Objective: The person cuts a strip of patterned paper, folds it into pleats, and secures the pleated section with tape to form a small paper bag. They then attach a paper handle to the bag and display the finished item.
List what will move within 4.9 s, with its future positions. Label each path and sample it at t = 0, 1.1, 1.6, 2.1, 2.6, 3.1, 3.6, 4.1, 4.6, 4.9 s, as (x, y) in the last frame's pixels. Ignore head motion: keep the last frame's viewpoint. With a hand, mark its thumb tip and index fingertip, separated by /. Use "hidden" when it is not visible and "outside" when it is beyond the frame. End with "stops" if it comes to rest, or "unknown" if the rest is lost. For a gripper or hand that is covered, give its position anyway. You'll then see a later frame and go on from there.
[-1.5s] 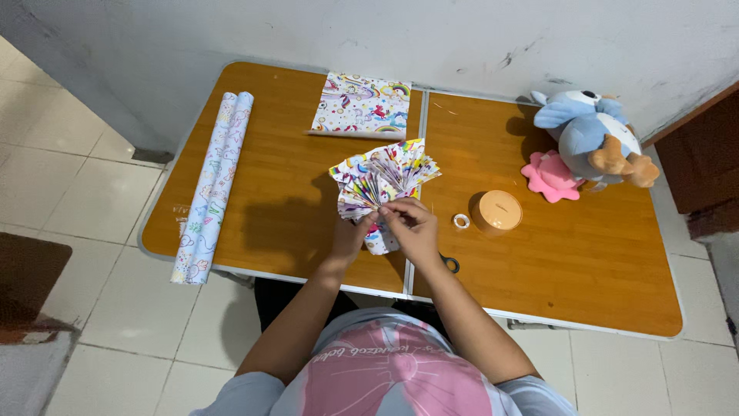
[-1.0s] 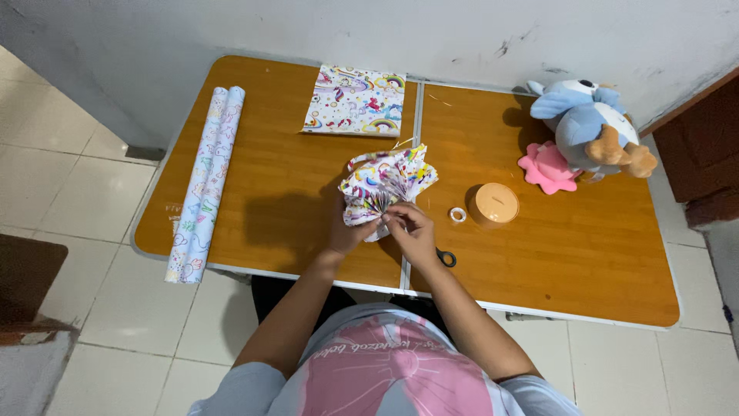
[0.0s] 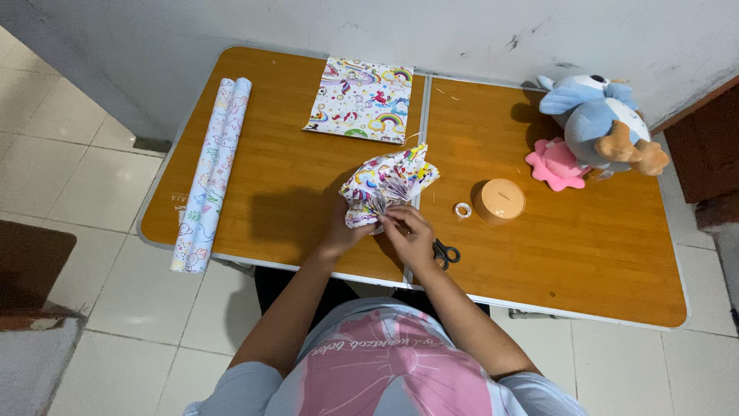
unicorn-patterned paper bag: (387, 183) (377, 167) (376, 168) (381, 172) (383, 181) stops
pleated paper fan: (369, 210) (377, 196) (370, 196) (371, 200) (382, 209) (451, 226) (478, 225) (498, 203) stops
left hand: (380, 223)/(368, 192) (378, 220)/(360, 183) (375, 214)/(358, 181) (369, 214)/(352, 177) (363, 233)/(345, 199) (421, 259)/(409, 255) (450, 220)/(454, 211) (453, 232)/(455, 216) (445, 243)/(450, 232) (444, 246)/(450, 233)
right hand: (383, 221)/(387, 213) (385, 208)/(388, 203) (382, 210)/(385, 205) (380, 213)/(384, 208) (390, 224)/(394, 222) (456, 243)/(458, 245) (476, 246)/(480, 245) (465, 234)/(474, 214) (460, 245)/(470, 226) (461, 245)/(473, 235)

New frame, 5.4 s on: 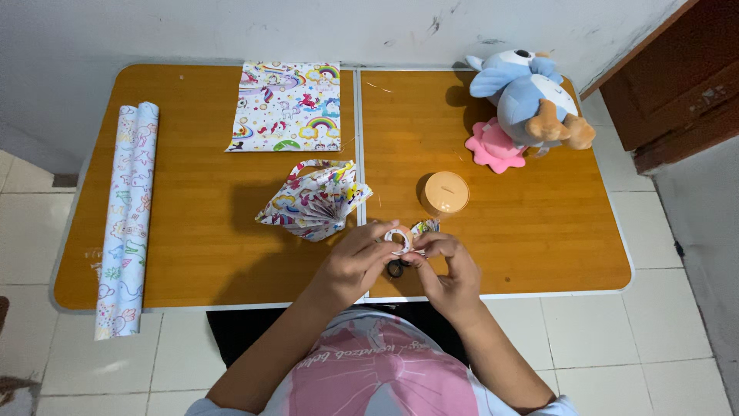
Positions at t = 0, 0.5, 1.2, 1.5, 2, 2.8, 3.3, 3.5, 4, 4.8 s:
small tape roll: (397, 240) (403, 243) (399, 257) (398, 262) (395, 265) (397, 263) (395, 275) (393, 272) (380, 269) (383, 267)
black-handled scissors: (395, 267) (395, 267) (395, 267) (395, 267) (395, 267) (395, 267) (395, 267) (395, 267) (393, 252) (435, 257)
left hand: (390, 259)/(395, 247) (395, 259)/(398, 246) (408, 274)/(400, 230) (413, 276)/(407, 244) (413, 271)/(401, 249) (410, 268)/(407, 239) (401, 292)/(407, 249) (399, 288)/(400, 248) (389, 288)/(387, 235) (391, 286)/(396, 231)
right hand: (409, 256)/(429, 253) (411, 259)/(431, 264) (422, 254)/(420, 248) (419, 258)/(417, 249) (417, 247)/(416, 240) (410, 248)/(409, 238) (411, 247)/(415, 231) (418, 239)/(422, 226) (395, 263)/(403, 258) (435, 278)/(446, 265)

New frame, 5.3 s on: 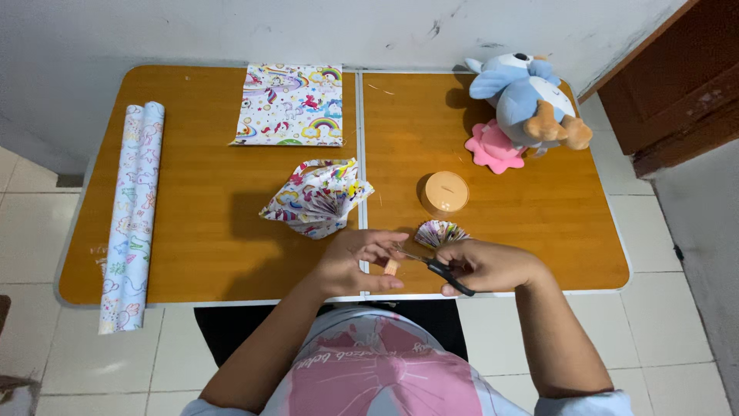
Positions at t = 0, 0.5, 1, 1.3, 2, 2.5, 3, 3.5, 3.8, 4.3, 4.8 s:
small tape roll: (390, 267) (397, 266) (396, 265) (395, 262) (398, 263) (409, 262) (411, 256) (416, 248) (415, 247) (410, 244) (393, 254)
black-handled scissors: (438, 268) (441, 262) (443, 261) (439, 259) hidden hidden hidden (409, 261) stops
left hand: (398, 290)/(403, 237) (401, 290)/(412, 240) (402, 288)/(412, 238) (399, 284)/(408, 231) (401, 283)/(410, 221) (415, 281)/(423, 223) (424, 274)/(426, 217) (426, 264)/(422, 205) (425, 263)/(420, 202) (421, 263)/(410, 196) (411, 260)/(407, 225)
right hand: (441, 295)/(451, 282) (445, 286)/(466, 277) (445, 283)/(467, 273) (444, 282)/(458, 267) (399, 272)/(407, 251) (429, 234)/(421, 232) (444, 229)/(439, 232) (449, 217)/(447, 226) (450, 216)/(445, 223) (442, 225)/(448, 211) (415, 241)/(415, 237)

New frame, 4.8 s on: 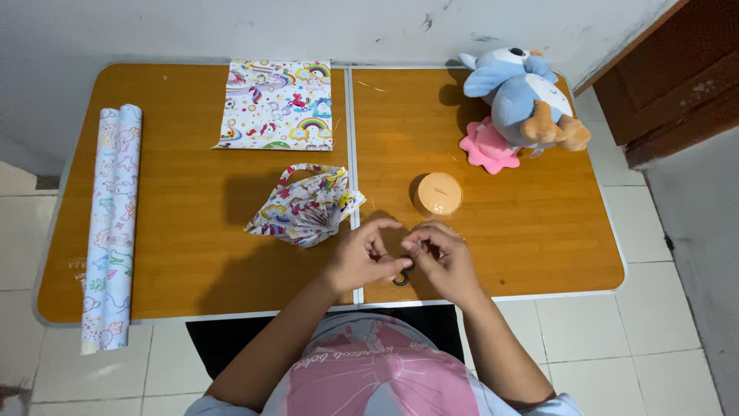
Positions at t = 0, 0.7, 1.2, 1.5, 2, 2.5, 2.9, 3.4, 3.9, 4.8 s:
small tape roll: (386, 260) (395, 267) (389, 274) (386, 274) (373, 296) (377, 307) (379, 307) (380, 301) (389, 298) (441, 253)
black-handled scissors: (402, 270) (402, 270) (402, 270) (396, 268) (412, 260) (435, 275) (427, 272) (421, 272) (397, 276) (387, 275)
left hand: (403, 266)/(400, 230) (400, 273)/(389, 221) (394, 289)/(401, 245) (391, 282)/(393, 237) (385, 295)/(392, 238) (383, 301)/(392, 243) (386, 305)/(396, 246) (386, 309)/(398, 246) (388, 303)/(393, 235) (407, 290)/(418, 224)
right hand: (407, 248)/(407, 244) (407, 244)/(404, 234) (410, 244)/(417, 221) (395, 282)/(402, 270) (424, 274)/(421, 266) (441, 302)/(453, 282) (433, 298)/(446, 283) (428, 295)/(446, 282) (399, 290)/(413, 279) (427, 251)/(422, 252)

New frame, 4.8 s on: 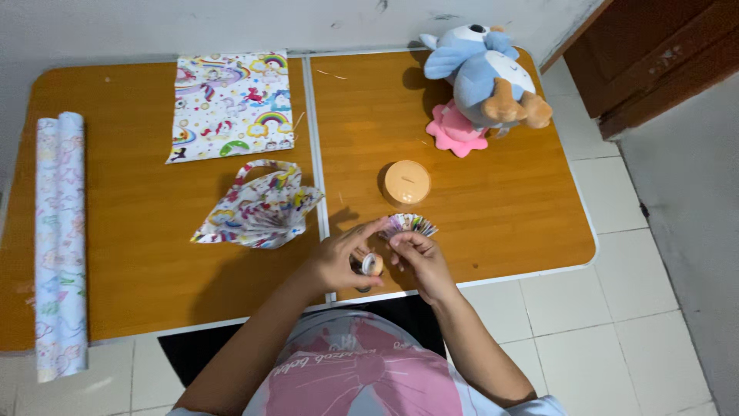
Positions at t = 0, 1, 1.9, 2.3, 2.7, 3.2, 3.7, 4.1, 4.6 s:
pleated paper fan: (408, 225) (408, 225) (408, 225) (404, 236) (399, 241) (340, 247) (288, 241) (276, 242) (281, 226)
small tape roll: (372, 265) (396, 175) (360, 189) (350, 199) (335, 197) stops
left hand: (378, 286)/(384, 218) (385, 245)/(382, 184) (372, 216)/(368, 193) (363, 209)/(353, 182) (361, 217)/(348, 186) (306, 260)/(295, 249) (283, 218)/(261, 190) (269, 217)/(260, 198) (281, 238)/(269, 202)
right hand: (398, 243)/(393, 245) (422, 198)/(430, 213) (421, 227)/(433, 241) (409, 245)/(418, 253) (412, 244)/(416, 250) (352, 254)/(353, 252) (311, 245)/(310, 234) (302, 243)/(306, 235) (305, 231)/(308, 221)

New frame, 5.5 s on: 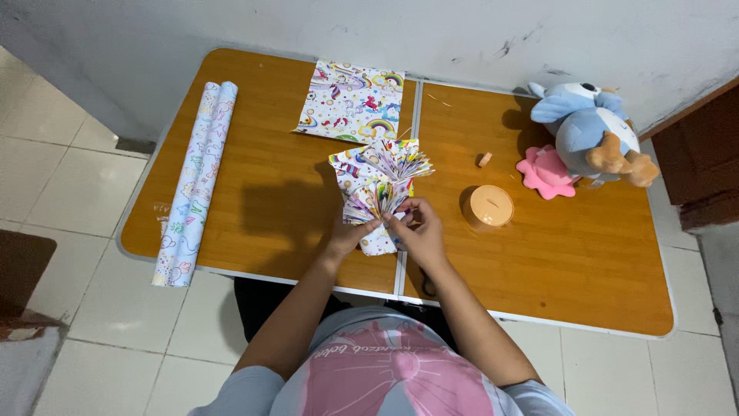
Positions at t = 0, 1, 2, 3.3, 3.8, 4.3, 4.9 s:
unicorn-patterned paper bag: (376, 183) (376, 182) (419, 183) (395, 181) (394, 179) stops
pleated paper fan: (376, 202) (372, 202) (402, 204) (402, 204) stops
left hand: (379, 222)/(373, 198) (376, 219)/(365, 196) (407, 221)/(394, 195) (402, 225)/(400, 212) (402, 225)/(399, 216) (404, 229)/(398, 216) (398, 223)/(392, 207)
right hand: (387, 217)/(399, 208) (392, 213)/(403, 207) (499, 226)/(496, 229) (425, 227)/(419, 232) (416, 228)/(414, 236) stops

